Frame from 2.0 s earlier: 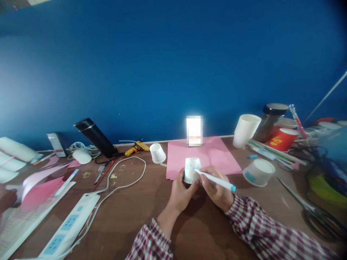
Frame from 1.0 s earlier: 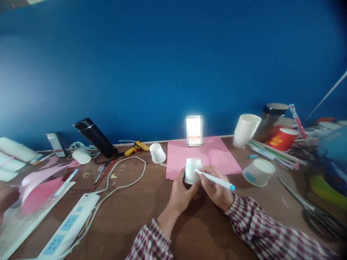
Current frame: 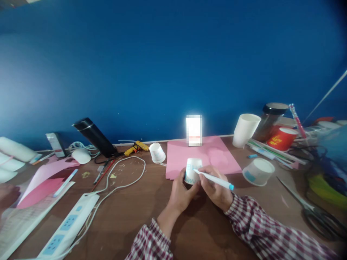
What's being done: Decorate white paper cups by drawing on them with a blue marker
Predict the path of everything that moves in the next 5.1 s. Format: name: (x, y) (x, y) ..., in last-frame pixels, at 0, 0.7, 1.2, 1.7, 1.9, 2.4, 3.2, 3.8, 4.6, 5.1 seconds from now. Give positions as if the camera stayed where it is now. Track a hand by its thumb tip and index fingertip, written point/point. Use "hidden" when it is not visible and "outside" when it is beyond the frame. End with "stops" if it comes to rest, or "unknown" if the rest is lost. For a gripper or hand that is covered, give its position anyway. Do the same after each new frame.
white marker with blue end: (215, 179) (215, 179) (215, 179) (221, 175) (220, 177) (216, 180) stops
left hand: (200, 181)/(195, 169) (199, 179)/(194, 169) (198, 179)/(193, 169) (195, 176)/(190, 167) stops

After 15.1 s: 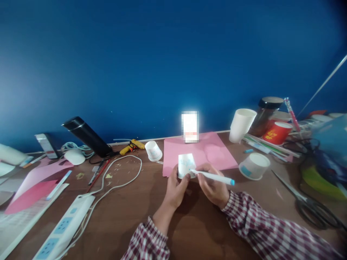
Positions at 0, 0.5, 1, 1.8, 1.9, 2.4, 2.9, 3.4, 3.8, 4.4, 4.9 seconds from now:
white marker with blue end: (213, 177) (210, 176) (211, 176) (211, 174) (211, 174) (211, 174) (211, 174) (211, 174) (213, 173) (218, 170) (204, 171)
left hand: (189, 173)/(187, 166) (187, 172)/(185, 164) (189, 172)/(187, 164) (189, 172)/(186, 164) (189, 172)/(186, 164) (189, 172)/(187, 164) (189, 172)/(187, 164) (188, 172)/(186, 164) (189, 173)/(186, 164) (188, 171)/(185, 162) (187, 170)/(178, 161)
right hand: (199, 173)/(197, 171) (197, 172)/(195, 169) (197, 171)/(195, 168) (197, 170)/(196, 168) (197, 170)/(196, 168) (198, 170)/(196, 169) (198, 170)/(196, 169) (198, 170)/(197, 170) (199, 169)/(197, 169) (205, 163)/(202, 160) (196, 169)/(195, 158)

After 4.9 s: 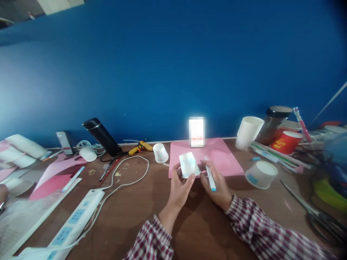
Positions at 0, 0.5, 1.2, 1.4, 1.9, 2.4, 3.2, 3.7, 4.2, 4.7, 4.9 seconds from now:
white marker with blue end: (210, 176) (208, 177) (206, 184) (207, 184) (214, 174) (207, 176) (203, 179) (203, 180) (194, 170) (200, 187) (207, 176)
white paper cup: (189, 165) (187, 164) (184, 162) (184, 162) (186, 161) (149, 149) (158, 145) (161, 152) stops
white paper cup: (261, 175) (261, 175) (261, 175) (261, 175) (261, 175) (261, 175) (261, 175) (261, 175) (265, 173) (232, 143) (182, 146)
left hand: (194, 173)/(185, 164) (195, 174)/(178, 166) (180, 167)/(187, 161) (185, 170)/(184, 162) (179, 166)/(186, 165) (151, 154)/(157, 153) (161, 149)/(150, 146) (155, 150)/(148, 145) (285, 183)/(279, 163) (233, 140)/(230, 137) (173, 147)/(177, 145)
right hand: (202, 173)/(201, 162) (200, 175)/(199, 164) (199, 180)/(195, 170) (199, 180)/(195, 171) (206, 170)/(205, 161) (201, 173)/(199, 165) (198, 176)/(194, 168) (199, 175)/(193, 168) (189, 179)/(188, 172) (194, 178)/(191, 173) (202, 172)/(199, 165)

